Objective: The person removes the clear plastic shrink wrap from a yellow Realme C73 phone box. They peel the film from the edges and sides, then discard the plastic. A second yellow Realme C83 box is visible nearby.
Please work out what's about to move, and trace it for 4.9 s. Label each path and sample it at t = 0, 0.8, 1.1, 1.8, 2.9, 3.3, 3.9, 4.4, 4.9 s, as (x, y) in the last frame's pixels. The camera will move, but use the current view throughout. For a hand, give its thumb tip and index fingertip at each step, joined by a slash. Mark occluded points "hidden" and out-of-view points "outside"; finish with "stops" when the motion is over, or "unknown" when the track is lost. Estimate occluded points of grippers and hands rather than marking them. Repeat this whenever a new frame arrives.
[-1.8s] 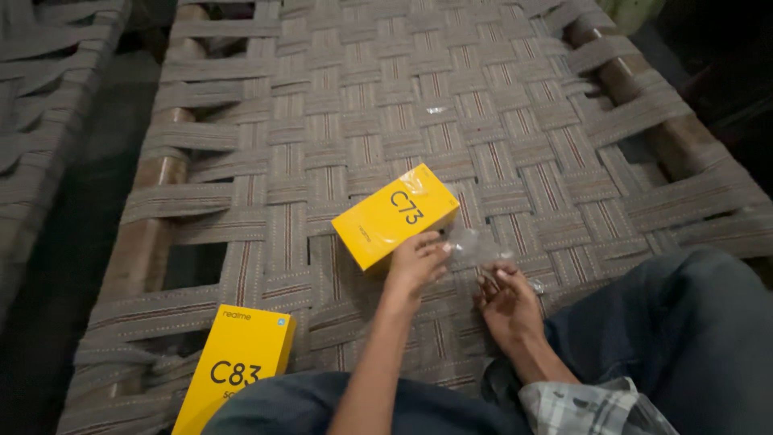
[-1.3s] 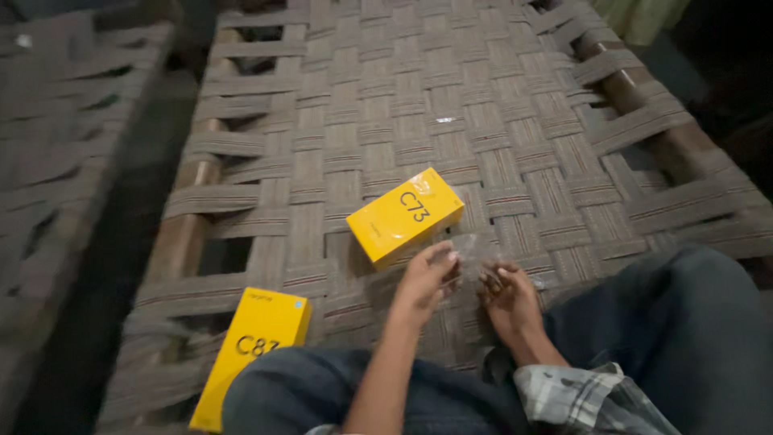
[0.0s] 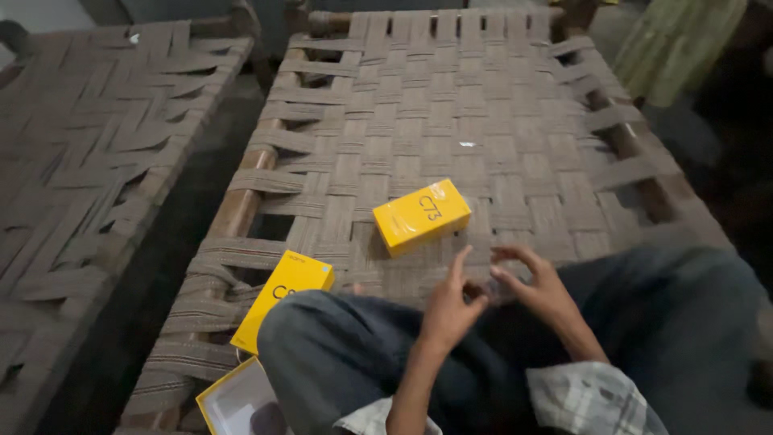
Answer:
short clear plastic film piece: (487, 290) (455, 211) (446, 215) (451, 195) (447, 200) (446, 195) (452, 192) (455, 200) (456, 199)
left hand: (486, 298)/(467, 244) (446, 222)/(434, 173) (442, 220)/(427, 176) (441, 195)/(436, 192) (440, 199)/(434, 186) (439, 194)/(434, 178) (446, 192)/(437, 191) (450, 203)/(445, 208) (449, 206)/(451, 212)
right hand: (495, 274)/(496, 251) (466, 214)/(457, 192) (456, 219)/(451, 206) (462, 185)/(461, 187) (457, 193)/(456, 196) (458, 192)/(455, 194) (464, 181)/(463, 185) (471, 177)/(467, 180) (474, 182)/(469, 184)

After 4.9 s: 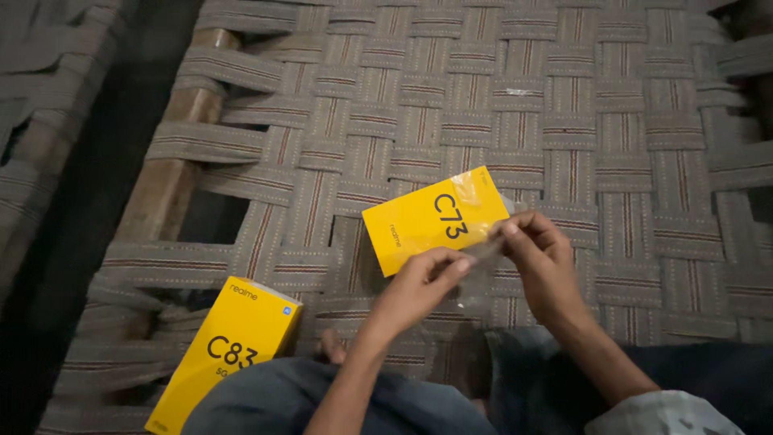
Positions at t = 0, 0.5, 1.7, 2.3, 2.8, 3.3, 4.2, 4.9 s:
short clear plastic film piece: (481, 254) (476, 257) (432, 219) (416, 226) (396, 234) (392, 241) (393, 249) (396, 241)
left hand: (467, 268)/(471, 268) (468, 267)/(459, 264) (348, 204)/(361, 188) (377, 232)/(366, 215) (360, 238)/(342, 215) (359, 246)/(337, 219) (367, 253)/(344, 223) (398, 244)/(381, 236)
right hand: (511, 230)/(504, 231) (514, 228)/(509, 227) (474, 216)/(476, 167) (458, 214)/(455, 195) (441, 220)/(444, 195) (431, 226)/(440, 207) (415, 284)/(413, 227) (465, 293)/(438, 243)

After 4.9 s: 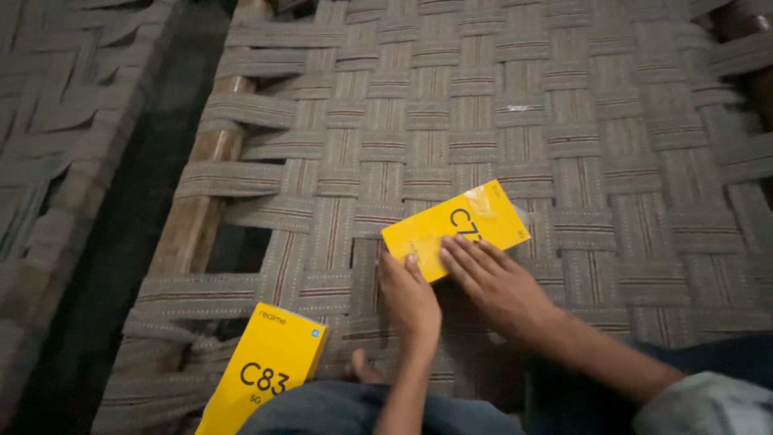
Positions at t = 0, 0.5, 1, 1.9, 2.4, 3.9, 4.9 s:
yellow Realme C73 phone box: (455, 231) (462, 216) (461, 213) (471, 212) (472, 217) (479, 220) (484, 221)
short clear plastic film piece: (408, 250) (423, 234) hidden hidden hidden hidden hidden
long clear plastic film strip: hidden hidden (496, 184) (513, 164) (490, 159) (510, 163) (521, 181)
left hand: (410, 252)/(395, 248) (413, 230)/(398, 231) (457, 227)/(387, 198) (476, 253)/(483, 197) (472, 239)/(478, 190) (492, 257)/(500, 218) (506, 238)/(497, 219)
right hand: (479, 293)/(448, 248) (506, 277)/(499, 230) (503, 204)/(507, 181) (541, 154)/(528, 156) (554, 151)/(539, 159) (529, 169)/(528, 167) (578, 200)/(566, 202)

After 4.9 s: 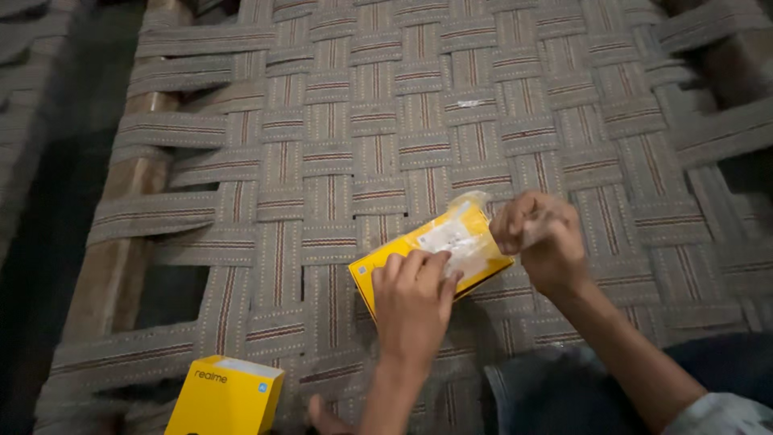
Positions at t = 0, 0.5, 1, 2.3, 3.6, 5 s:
yellow Realme C73 phone box: (430, 263) (430, 281) (433, 284) (440, 291) (429, 287) (433, 305)
long clear plastic film strip: (469, 211) (479, 230) (483, 234) (405, 214) (424, 236) (446, 220)
left hand: (458, 277)/(446, 256) (453, 267)/(448, 267) (442, 261)/(436, 263) (410, 248)/(407, 248) (408, 261)/(406, 266) (472, 248)/(483, 235)
right hand: (532, 230)/(519, 233) (531, 330)/(517, 318) (521, 330)/(517, 323) (467, 317)/(460, 273) (464, 284)/(467, 288) (449, 336)/(448, 321)

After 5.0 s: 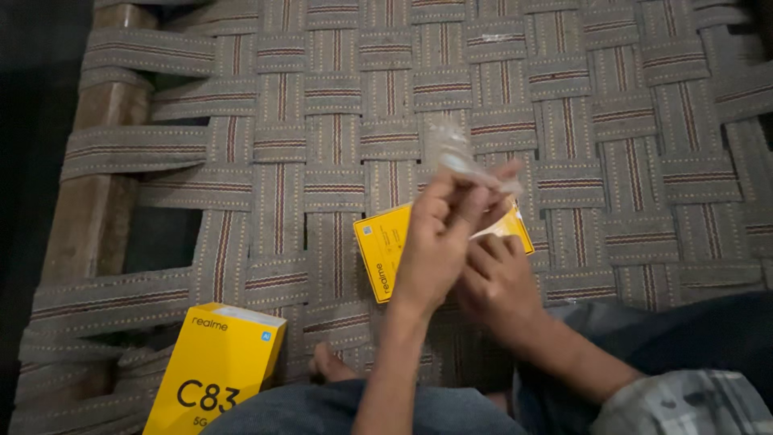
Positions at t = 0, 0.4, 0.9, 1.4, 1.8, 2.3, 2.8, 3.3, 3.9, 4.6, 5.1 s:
long clear plastic film strip: (459, 160) (511, 208) (564, 203) (586, 166) (594, 164) (621, 165) (593, 144) (597, 132) (438, 219) (241, 211) (488, 274)
left hand: (486, 190)/(498, 177) (489, 211)/(517, 175) (460, 213)/(482, 142) (479, 231)/(460, 180) (475, 237)/(434, 174) (468, 238)/(427, 176) (518, 291)/(504, 187) (530, 275)/(499, 177) (448, 206)/(445, 204) (202, 254)/(224, 205) (431, 203)/(407, 168)
right hand: (453, 284)/(453, 268) (490, 237)/(522, 201) (475, 246)/(492, 200) (517, 199)/(509, 198) (556, 184)/(553, 182) (654, 158)/(644, 160) (630, 150)/(602, 156) (640, 141)/(601, 150) (477, 252)/(463, 225) (514, 199)/(501, 184) (471, 251)/(459, 210)

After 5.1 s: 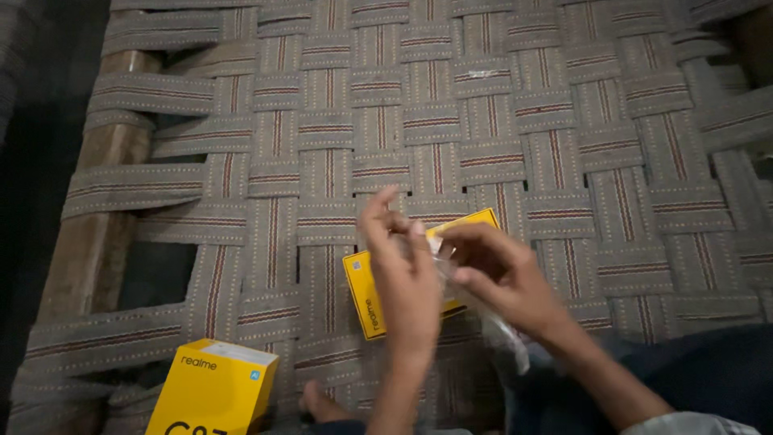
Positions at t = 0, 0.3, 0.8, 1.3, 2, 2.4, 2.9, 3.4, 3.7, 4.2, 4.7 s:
long clear plastic film strip: (471, 296) (444, 325) (383, 256) hidden hidden (403, 289) (409, 239) (444, 231) (510, 236) (673, 248) hidden
left hand: (414, 227)/(391, 194) (367, 226)/(378, 204) (335, 246)/(375, 236) (474, 267)/(474, 222) (335, 252)/(328, 185) (339, 248)/(344, 177) (324, 238)/(355, 182) (339, 228)/(378, 191) (356, 215)/(385, 192) (388, 208)/(394, 191) (462, 243)/(430, 215)
right hand: (454, 273)/(444, 233) (431, 301)/(418, 263) (424, 312)/(405, 280) (507, 284)/(489, 200) (411, 309)/(398, 285) (409, 288)/(406, 288) (494, 198)/(487, 224) (459, 230)/(460, 212) (565, 152)/(567, 129) (539, 167)/(532, 154) (646, 240)/(667, 207)

